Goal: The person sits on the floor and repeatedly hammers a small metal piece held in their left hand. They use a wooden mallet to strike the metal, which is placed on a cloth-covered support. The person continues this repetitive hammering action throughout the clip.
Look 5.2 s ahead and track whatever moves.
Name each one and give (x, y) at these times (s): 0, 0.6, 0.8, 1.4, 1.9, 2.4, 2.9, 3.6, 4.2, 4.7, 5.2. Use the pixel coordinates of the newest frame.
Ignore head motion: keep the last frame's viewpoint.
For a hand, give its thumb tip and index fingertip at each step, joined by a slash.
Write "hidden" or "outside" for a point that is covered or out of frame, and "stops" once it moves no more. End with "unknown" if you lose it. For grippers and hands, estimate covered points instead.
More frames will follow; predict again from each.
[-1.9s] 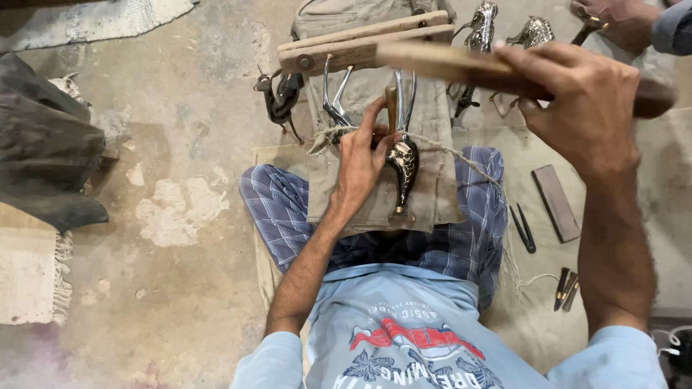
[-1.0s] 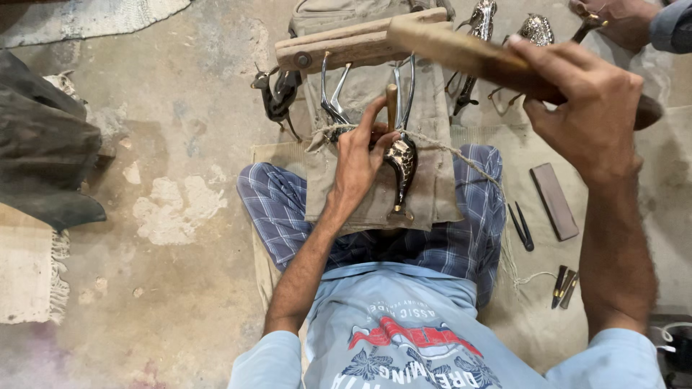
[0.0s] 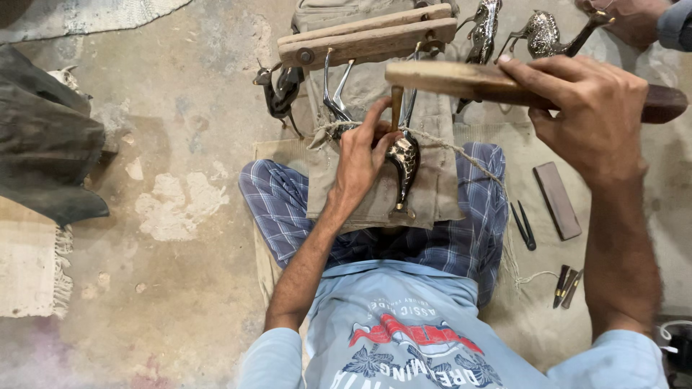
wooden mallet stick: (532, 88) (531, 88) (531, 97) (523, 73) (516, 72) (514, 78) (524, 94) (526, 107) (525, 102) (522, 107) (528, 105)
right hand: (527, 94)/(508, 60) (533, 96)/(515, 63) (532, 99)/(522, 65) (535, 97)/(530, 56) (530, 102)/(528, 64) (524, 105)/(524, 71) (531, 107)/(526, 73) (527, 107)/(524, 81) (533, 110)/(527, 80) (522, 117)/(516, 82) (528, 115)/(519, 82)

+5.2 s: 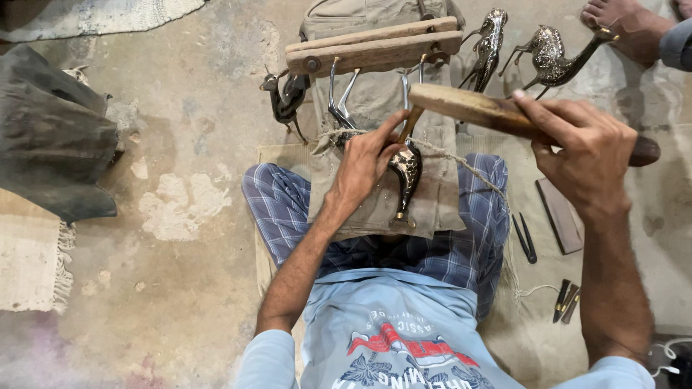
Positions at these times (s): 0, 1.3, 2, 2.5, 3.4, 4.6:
wooden mallet stick: (530, 121) (524, 127) (516, 146) (521, 138) (519, 143) (505, 128)
left hand: (403, 147)/(405, 109) (401, 147)/(402, 109) (398, 153)/(408, 120) (396, 152)/(405, 118) (398, 152)/(411, 119) (398, 152)/(420, 125)
right hand: (529, 130)/(521, 98) (531, 141)/(522, 104) (514, 155)/(509, 125) (536, 147)/(539, 121) (524, 143)/(522, 121) (484, 170)/(502, 155)

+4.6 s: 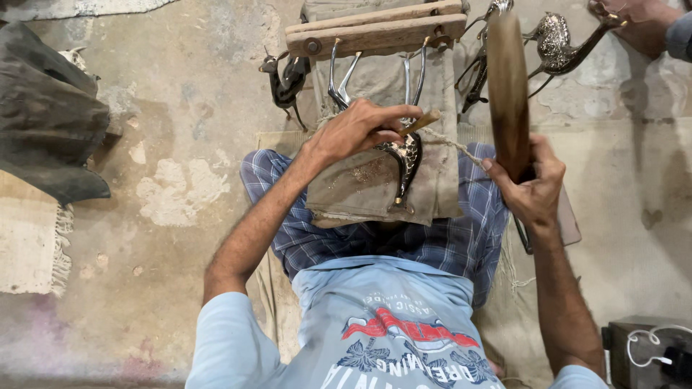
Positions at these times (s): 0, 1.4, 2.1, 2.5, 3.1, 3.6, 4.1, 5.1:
wooden mallet stick: (510, 117) (505, 149) (527, 145) (520, 150) (533, 142) (528, 141) (527, 136) (508, 140)
right hand: (488, 161)/(506, 145) (513, 164)/(520, 141) (509, 163)/(518, 150) (508, 161)/(518, 146) (515, 165)/(522, 146) (514, 160)/(522, 147) (512, 160)/(520, 142) (524, 153)/(524, 135)

